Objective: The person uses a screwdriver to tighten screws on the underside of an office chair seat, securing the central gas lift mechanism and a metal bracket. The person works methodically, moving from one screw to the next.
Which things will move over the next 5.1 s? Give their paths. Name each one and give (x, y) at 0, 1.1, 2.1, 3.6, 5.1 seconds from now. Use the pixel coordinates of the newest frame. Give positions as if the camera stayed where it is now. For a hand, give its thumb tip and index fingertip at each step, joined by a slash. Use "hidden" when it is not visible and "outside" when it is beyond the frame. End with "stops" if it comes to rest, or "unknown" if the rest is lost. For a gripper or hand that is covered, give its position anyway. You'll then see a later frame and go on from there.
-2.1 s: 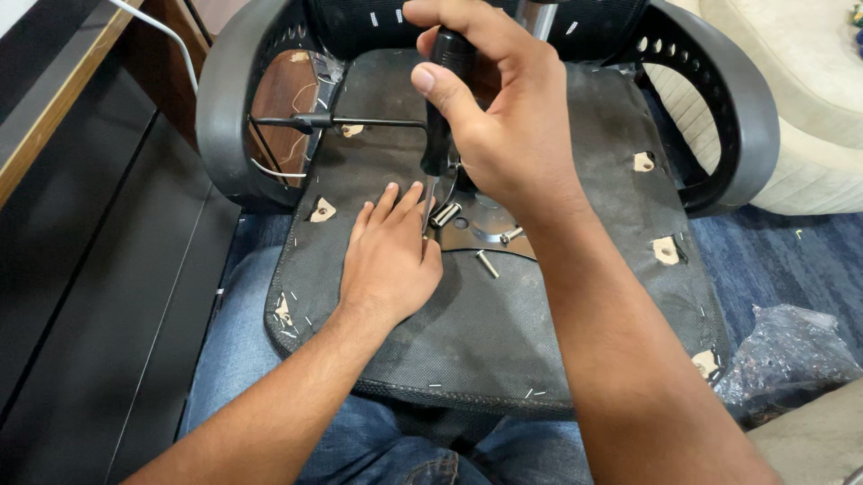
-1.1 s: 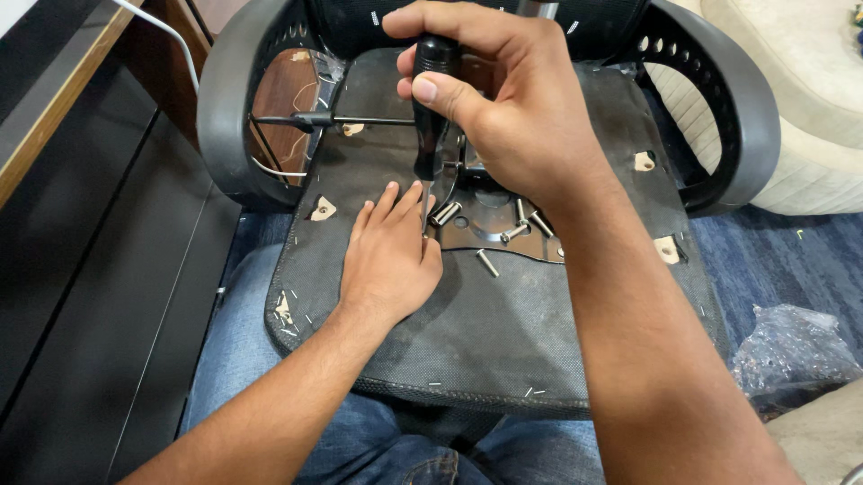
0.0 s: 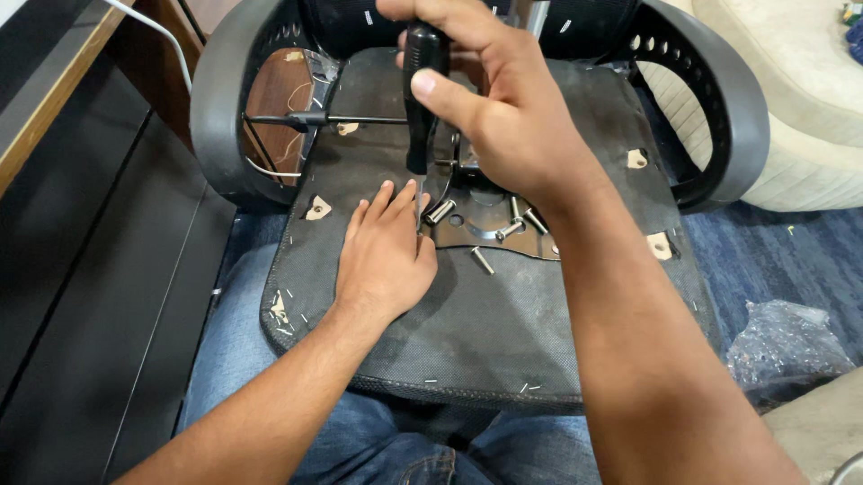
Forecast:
left hand: (421, 240)/(419, 194) (436, 231)/(426, 199) (426, 232)/(426, 197) (427, 237)/(428, 198) (424, 240)/(426, 200)
right hand: (410, 87)/(384, 6) (394, 98)/(409, 23) (406, 58)/(394, 20) (402, 40)/(372, 53) (419, 41)/(389, 46)

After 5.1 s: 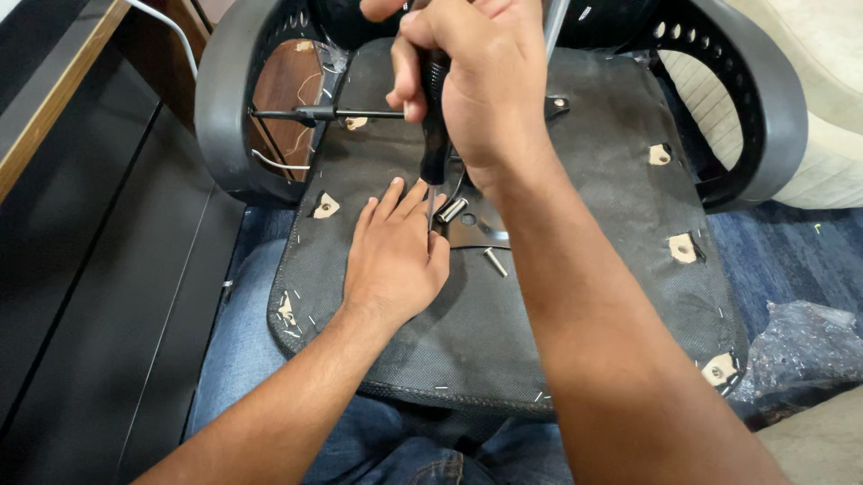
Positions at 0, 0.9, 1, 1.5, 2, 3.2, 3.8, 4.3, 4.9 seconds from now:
black-handled screwdriver: (434, 124) (441, 150) (442, 122) (446, 137) (451, 119) (492, 117) (475, 158) (420, 175) (401, 173)
silver screw: (430, 234) (432, 235) (432, 236) (433, 234) (432, 241) (430, 223) (412, 199) (310, 251) (290, 220)
left hand: (433, 237)/(435, 195) (433, 237)/(433, 198) (433, 238)/(435, 196) (434, 238)/(434, 198) (437, 235)/(437, 199) (443, 228)/(433, 219) (413, 214)/(405, 209) (301, 239)/(286, 231) (276, 205)/(262, 204)
right hand: (427, 28)/(395, 35) outside/(445, 31) outside/(420, 31) outside/(454, 25) outside/(436, 6) (490, 30)/(484, 38) (447, 101)/(457, 84) (372, 123)/(385, 102) (348, 142)/(339, 70)

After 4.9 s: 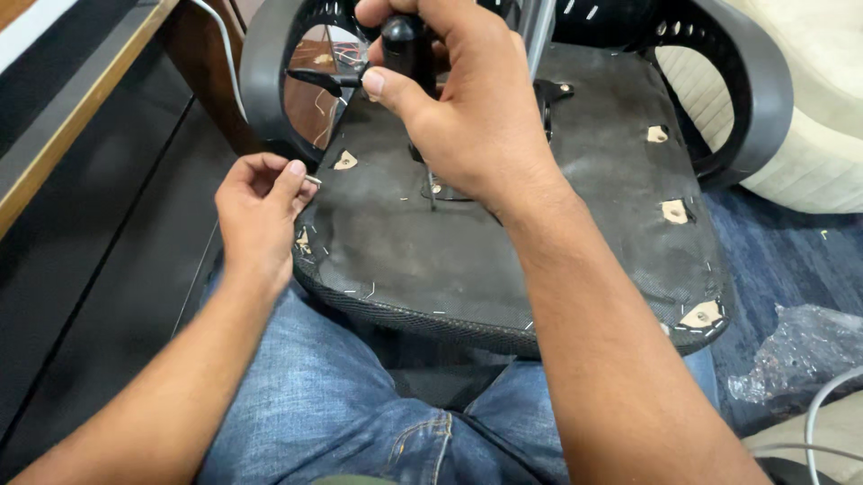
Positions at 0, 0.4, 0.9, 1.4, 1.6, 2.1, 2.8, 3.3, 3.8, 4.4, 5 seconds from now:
black-handled screwdriver: (413, 108) (373, 101) (350, 112) (324, 117) (325, 119) (363, 130) (412, 128) (410, 128) (371, 124) (369, 135) (363, 143)
silver screw: (311, 179) (307, 218) (306, 230) (314, 232) (314, 237) (365, 262) (361, 262) (370, 258) (375, 255) stops
black chair seat with gas lift: (504, 197) (504, 197) (504, 197) (504, 197) (502, 198) (528, 197) (537, 197) (537, 199) (528, 196) stops
left hand: (299, 164)/(287, 162) (299, 197)/(271, 200) (299, 210)/(258, 213) (312, 213)/(324, 212) (314, 214)/(335, 234) (364, 238)/(379, 264) (359, 238)/(373, 262) (368, 233)/(384, 257) (370, 230)/(394, 256) (367, 236)/(398, 258) (385, 270)/(399, 264)
right hand: (370, 79)/(366, 11) (317, 68)/outside (291, 73)/(280, 14) (266, 74)/(282, 63) (271, 83)/(281, 63) (314, 91)/(310, 29) (380, 64)/(391, 1) (380, 54)/outside (327, 33)/outside (326, 50)/(352, 31) (322, 67)/(339, 29)

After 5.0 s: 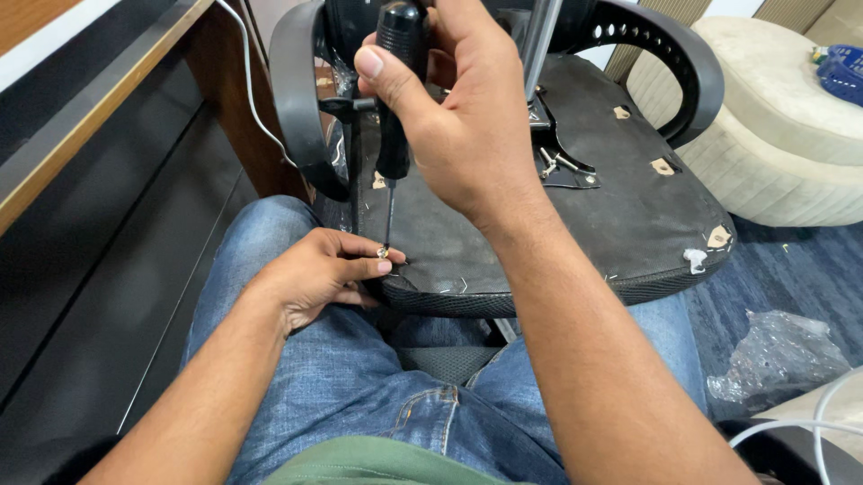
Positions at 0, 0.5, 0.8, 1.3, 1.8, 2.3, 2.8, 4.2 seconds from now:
black-handled screwdriver: (394, 128) (380, 120) (379, 131) (378, 132) (378, 132) (374, 132) (369, 130) (357, 133)
silver screw: (383, 256) (377, 247) (372, 253) (372, 248) (371, 252) (368, 252) hidden (364, 252)
left hand: (390, 264)/(401, 261) (380, 257)/(396, 253) (376, 261)/(391, 257) (377, 256)/(392, 254) (380, 253)/(391, 254) (390, 258)/(386, 245) (404, 222)/(418, 238) (402, 236)/(387, 194)
right hand: (367, 63)/(382, 34) (349, 43)/outside (352, 52)/outside (357, 49)/outside (340, 54)/outside (359, 59)/outside (349, 62)/outside (338, 71)/outside

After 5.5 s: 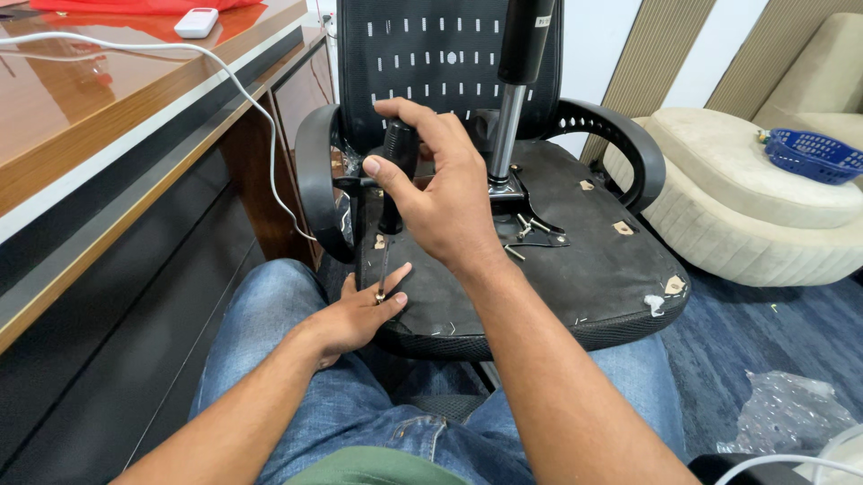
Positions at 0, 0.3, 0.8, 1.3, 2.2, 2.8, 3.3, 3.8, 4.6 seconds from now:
right hand: (371, 166)/(380, 107) (365, 173)/(359, 106) (379, 165)/(364, 98) (378, 162)/(363, 101) (372, 163)/(370, 108) (371, 154)/(353, 99) (376, 152)/(371, 96) (374, 151)/(377, 105) (373, 161)/(361, 102)

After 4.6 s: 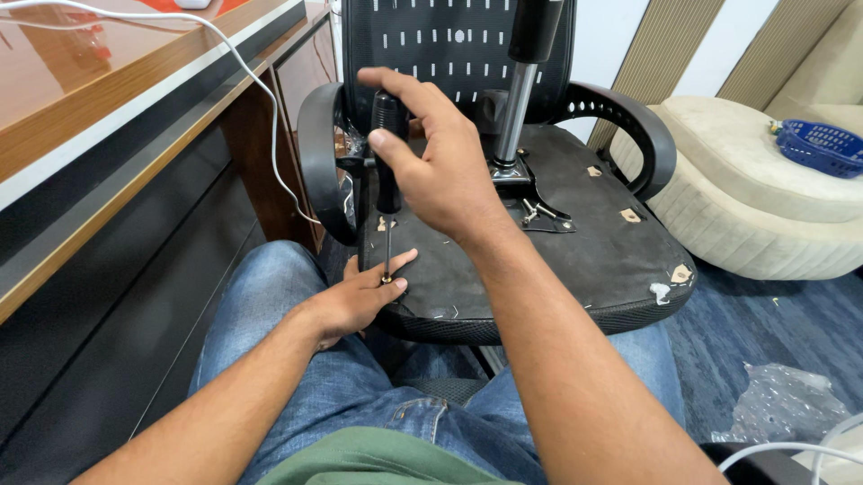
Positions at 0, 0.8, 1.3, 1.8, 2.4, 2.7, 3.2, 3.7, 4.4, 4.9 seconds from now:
right hand: (375, 138)/(364, 75) (379, 125)/(383, 87) (381, 136)/(392, 90) (370, 142)/(382, 103) (382, 132)/(388, 99) (380, 124)/(372, 79) (385, 127)/(372, 70) (390, 126)/(377, 76) (382, 138)/(367, 73) (378, 134)/(379, 77)

